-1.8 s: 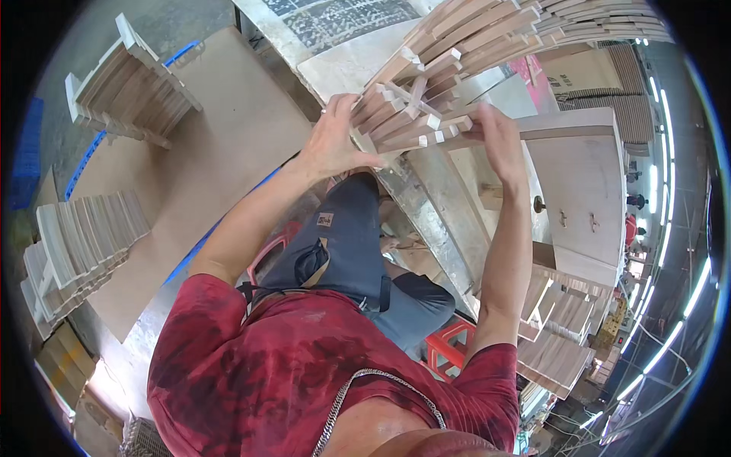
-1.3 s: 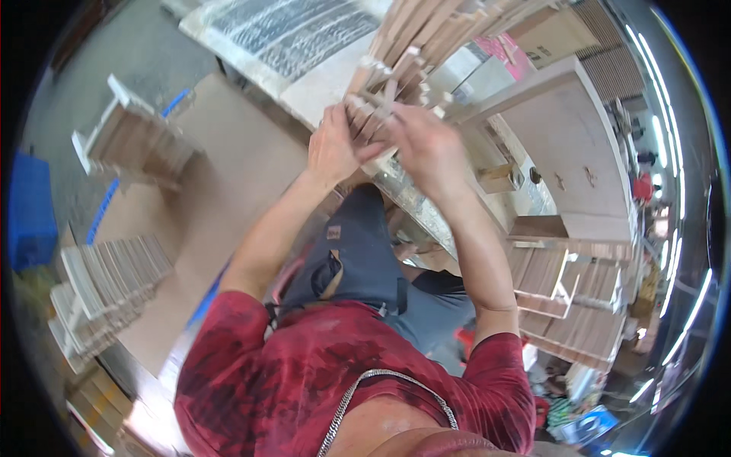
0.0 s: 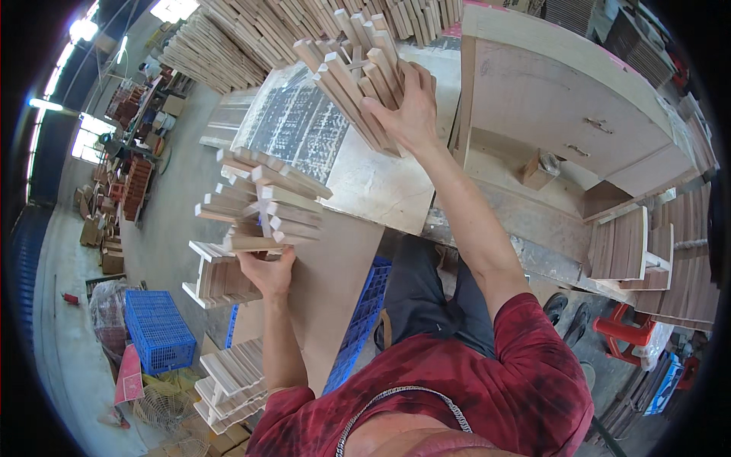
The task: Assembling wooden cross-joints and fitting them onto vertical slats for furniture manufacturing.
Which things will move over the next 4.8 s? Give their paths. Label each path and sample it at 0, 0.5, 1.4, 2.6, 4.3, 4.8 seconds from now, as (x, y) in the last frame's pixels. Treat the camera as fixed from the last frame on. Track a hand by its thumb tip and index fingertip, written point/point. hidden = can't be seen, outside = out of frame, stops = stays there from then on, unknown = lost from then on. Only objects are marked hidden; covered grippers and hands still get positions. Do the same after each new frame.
bundle of nested wooden cross frames: (260, 203) (212, 154) (303, 18) (332, 20) (319, 20) outside
left hand: (287, 242)/(246, 224) (232, 198)/(196, 182) (270, 40)/(281, 17) (298, 23)/(316, 13) (321, 41)/(306, 27) (328, 51)/(311, 39)
right hand: (366, 106)/(405, 61) (371, 103)/(409, 56) (376, 104)/(405, 61) (381, 104)/(406, 66) (374, 110)/(410, 59) (340, 45)/outside

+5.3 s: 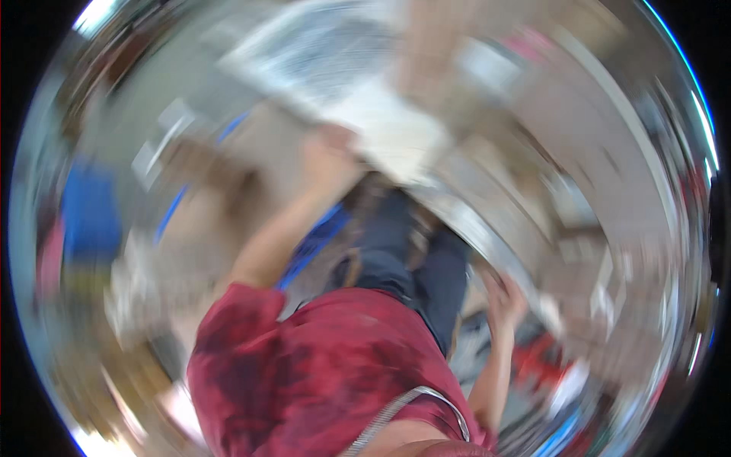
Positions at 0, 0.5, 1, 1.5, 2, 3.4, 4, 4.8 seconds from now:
stack of wooden H-shaped frames: (200, 169) (200, 169) (200, 169) (190, 181) (275, 176) (264, 181) stops
wooden H-shaped frame: hidden hidden hidden hidden (281, 174) (166, 133) (498, 289) (516, 239)
wooden H-shaped frame: hidden hidden hidden hidden hidden (609, 310) (491, 281) (518, 242)
left hand: (346, 143)/(344, 137) (260, 260)/(260, 257) (201, 205)/(220, 198) (219, 213)/(227, 207) (283, 217)/(287, 211) (173, 164)/(176, 157) (472, 280)/(465, 276) (485, 245)/(489, 231)
right hand: (491, 279)/(494, 269) (324, 196)/(316, 185) (265, 137)/(271, 149) (245, 158)/(252, 170) (313, 175)/(309, 183) (591, 317)/(599, 311) (478, 289)/(484, 277) (526, 233)/(510, 227)

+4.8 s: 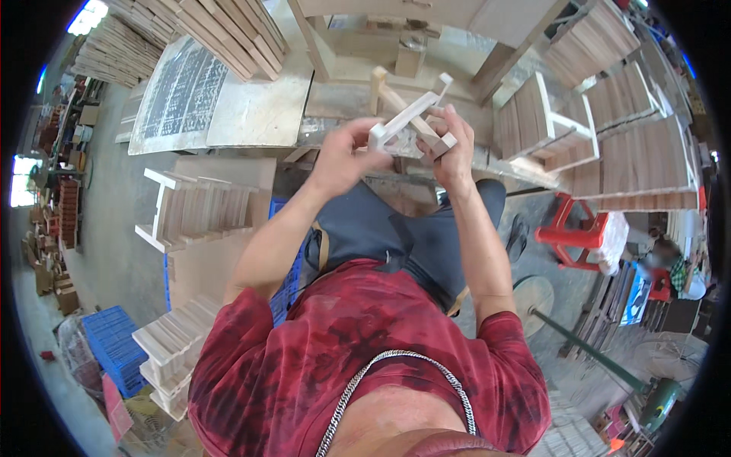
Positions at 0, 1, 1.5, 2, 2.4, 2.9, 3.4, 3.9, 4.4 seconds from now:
wooden H-shaped frame: (409, 114) (404, 46) (411, 45) (353, 93) (266, 93) (257, 103) stops
wooden H-shaped frame: (413, 117) (420, 50) (427, 49) (363, 97) (266, 93) (257, 103) stops
wooden H-shaped frame: (158, 210) (158, 210) (158, 210) (158, 210) (161, 204) (82, 220) (287, 139) (414, 155) (401, 145)
wooden H-shaped frame: (571, 123) (571, 123) (571, 123) (571, 123) (571, 123) (573, 124) (524, 116) (410, 156) (400, 140)
left hand: (390, 143)/(392, 129) (403, 58)/(388, 59) (408, 53)/(392, 55) (339, 81)/(345, 96) (163, 212)/(151, 212) (104, 227)/(107, 229) (301, 210)/(317, 179) (396, 166)/(392, 179) (389, 148)/(390, 157)
right hand: (440, 109)/(422, 114) (466, 39)/(449, 45) (463, 42)/(451, 45) (448, 116)/(409, 99) (296, 92)/(303, 87) (581, 133)/(583, 113) (532, 157)/(539, 137) (416, 178)/(420, 170) (406, 160)/(408, 159)

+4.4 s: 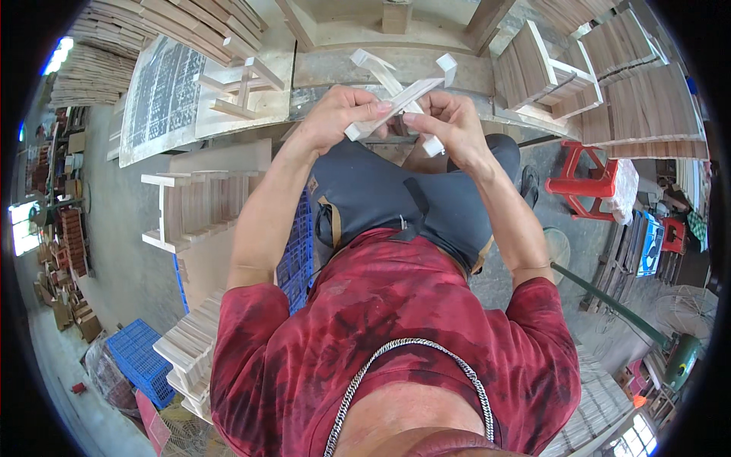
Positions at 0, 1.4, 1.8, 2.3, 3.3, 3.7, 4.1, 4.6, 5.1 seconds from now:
wooden H-shaped frame: (400, 103) (388, 4) (348, 65) (232, 72) (246, 71) (230, 82) stops
wooden H-shaped frame: (397, 97) (401, 4) (348, 65) (232, 72) (246, 71) (230, 82) stops
wooden H-shaped frame: (161, 211) (161, 211) (161, 211) (161, 211) (161, 211) (161, 211) (171, 213) (120, 225) (402, 138)
wooden H-shaped frame: (573, 71) (573, 71) (573, 71) (573, 71) (573, 71) (562, 66) (564, 56) (403, 99) (394, 128)
left hand: (387, 108)/(389, 117) (368, 16)/(364, 13) (307, 69)/(312, 62) (246, 109)/(232, 111) (259, 103)/(248, 100) (224, 152)/(203, 146) (174, 238)/(153, 238) (143, 239)/(139, 237) (390, 162)/(383, 144)
right hand: (407, 118)/(409, 117) outside/(418, 0) (419, 79)/(400, 61) (280, 42)/(274, 37) (278, 91)/(275, 57) (562, 81)/(564, 61) (582, 73)/(586, 64) (414, 120)/(417, 112) (406, 144)/(409, 138)

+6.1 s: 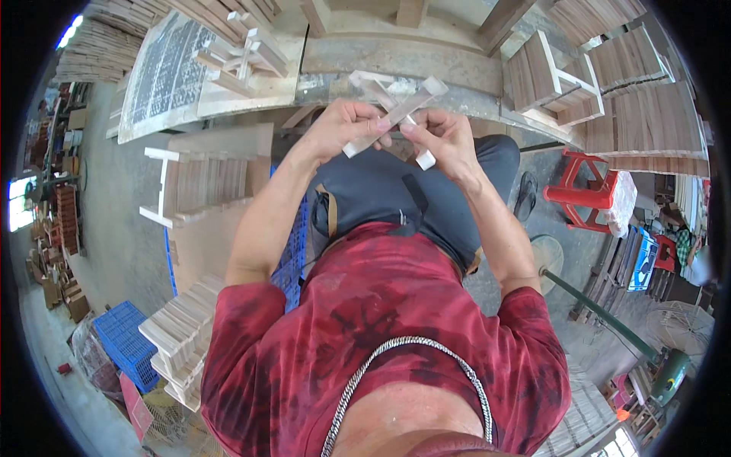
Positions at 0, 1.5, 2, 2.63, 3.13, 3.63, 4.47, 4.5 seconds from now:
wooden H-shaped frame: (395, 115) (389, 6) (402, 4) (231, 17) (247, 49) (254, 47) (239, 51) (239, 51)
wooden H-shaped frame: (394, 114) (407, 3) (400, 4) (226, 19) (244, 50) (253, 47) (239, 51) (239, 51)
wooden H-shaped frame: (577, 81) (577, 81) (577, 81) (577, 81) (577, 81) (577, 81) (574, 67) (572, 69)
left hand: (387, 123)/(392, 128) (381, 7)/(372, 7) (373, 14)/(364, 10) (250, 77)/(225, 80) (265, 85)/(229, 76) (262, 80)/(242, 77) (173, 199)/(155, 197) (175, 205)/(160, 201)
right hand: (405, 124)/(407, 126) outside (427, 2)/(415, 6) (283, 2)/outside (268, 19)/(289, 33) (281, 41)/(296, 38) (590, 86)/(593, 78) (588, 84)/(590, 76)

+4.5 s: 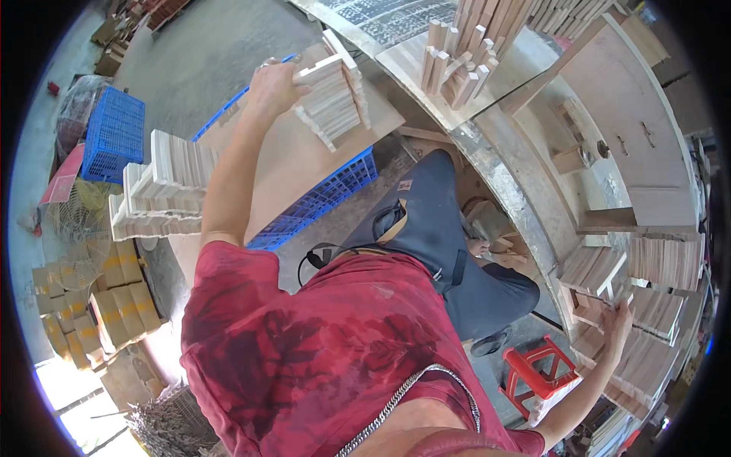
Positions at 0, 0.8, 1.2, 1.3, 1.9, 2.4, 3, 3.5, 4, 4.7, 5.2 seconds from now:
wooden H-shaped frame: (315, 70) (512, 238) (519, 228) (516, 224) (523, 203) (573, 175) (574, 157) (581, 167) (542, 122) (469, 49) (466, 63)
wooden H-shaped frame: (611, 294) (520, 224) (525, 226) (525, 224) (535, 206) (576, 178) (585, 169) (583, 171) (543, 119) (465, 44) (462, 58)
left hand: (304, 85)/(297, 67) (487, 246)/(491, 227) (510, 226)/(499, 227) (508, 223)/(497, 225) (517, 199)/(506, 206) (549, 180)/(542, 167) (568, 154)/(563, 144) (559, 160)/(552, 145) (471, 81)/(469, 88) (450, 93)/(435, 65) (457, 106)/(434, 61)
right hand: (610, 311)/(617, 308) (498, 249)/(509, 234) (509, 242)/(516, 230) (510, 240)/(514, 230) (525, 217)/(523, 213) (602, 213)/(586, 200) (609, 185)/(587, 179) (600, 199)/(584, 189) (555, 165)/(561, 149) (501, 55)/(497, 48) (500, 54)/(502, 70)

